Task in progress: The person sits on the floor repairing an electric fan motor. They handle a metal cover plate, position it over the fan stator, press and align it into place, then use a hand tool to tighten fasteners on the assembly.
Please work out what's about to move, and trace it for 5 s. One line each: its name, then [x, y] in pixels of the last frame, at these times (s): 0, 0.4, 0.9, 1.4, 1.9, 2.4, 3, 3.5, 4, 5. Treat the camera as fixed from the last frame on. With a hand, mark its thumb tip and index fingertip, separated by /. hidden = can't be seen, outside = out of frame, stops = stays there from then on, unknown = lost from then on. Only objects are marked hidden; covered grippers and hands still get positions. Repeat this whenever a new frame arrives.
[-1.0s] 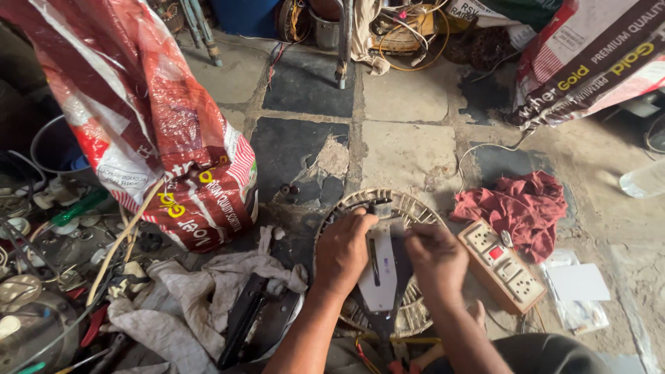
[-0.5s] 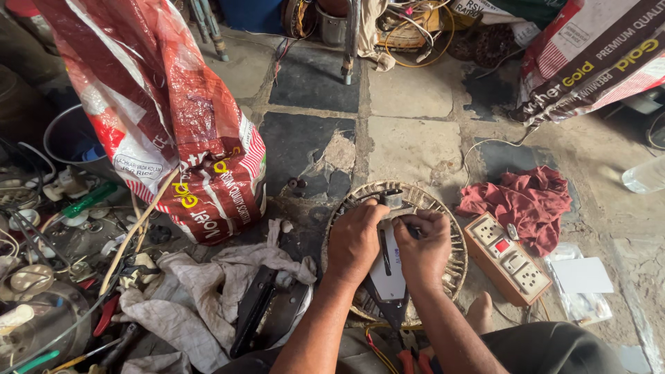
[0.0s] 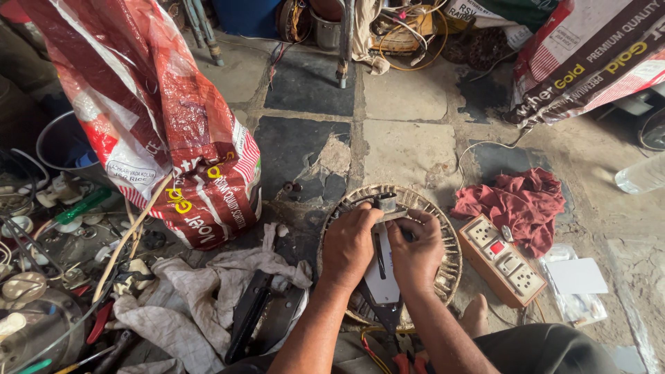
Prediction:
left hand: [371, 219]/[377, 211] [370, 218]/[376, 209] [369, 219]/[378, 209] [370, 220]/[378, 211] [371, 221]/[378, 211] [370, 218]/[377, 210] [371, 221]/[378, 210] [371, 222]/[378, 210] [370, 222]/[378, 211] [324, 227]/[325, 214]
right hand: [390, 224]/[410, 214] [389, 225]/[410, 208] [389, 225]/[412, 204] [390, 227]/[411, 203] [390, 226]/[410, 201] [389, 223]/[410, 198] [393, 225]/[412, 200] [392, 226]/[411, 199] [393, 224]/[410, 198] [427, 244]/[427, 232]

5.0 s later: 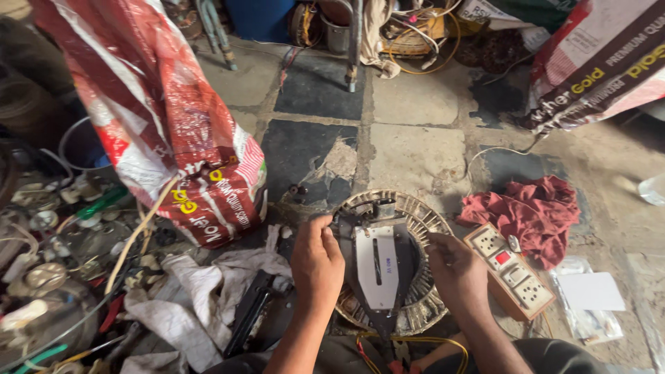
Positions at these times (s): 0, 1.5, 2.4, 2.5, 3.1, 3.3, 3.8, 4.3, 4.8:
grey iron soleplate with metal cover plate: [377, 266] [266, 224] [258, 220] [259, 219] [263, 220] [261, 218] [276, 223] [367, 242] [379, 247]
round ribbed beige plastic spool: [393, 263] [393, 263] [420, 185] [413, 185] [414, 198] [413, 164] [384, 232] [378, 233] [378, 233]
left hand: [327, 231]/[327, 218] [262, 220]/[248, 202] [254, 218]/[240, 203] [256, 217]/[243, 202] [260, 217]/[243, 199] [258, 216]/[240, 199] [273, 216]/[263, 203] [370, 234]/[364, 226] [359, 236]/[339, 231]
right hand: [432, 251]/[433, 239] [461, 214]/[463, 213] [407, 253]/[387, 234] [407, 257]/[385, 237] [450, 223]/[444, 216] [458, 206]/[447, 200] [426, 274]/[412, 273] [391, 309]/[400, 292] [410, 305]/[409, 301]

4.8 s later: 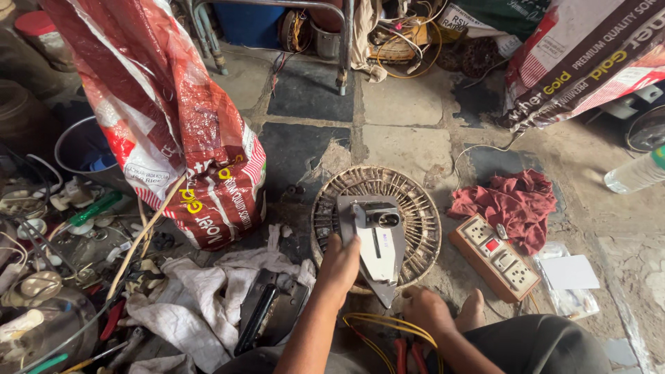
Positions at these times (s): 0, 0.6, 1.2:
left hand: [356, 232]/[335, 229] [356, 254]/[336, 247] [380, 234]/[366, 206]
right hand: [405, 298]/[403, 294] [433, 261]/[431, 254] [405, 225]/[400, 221]

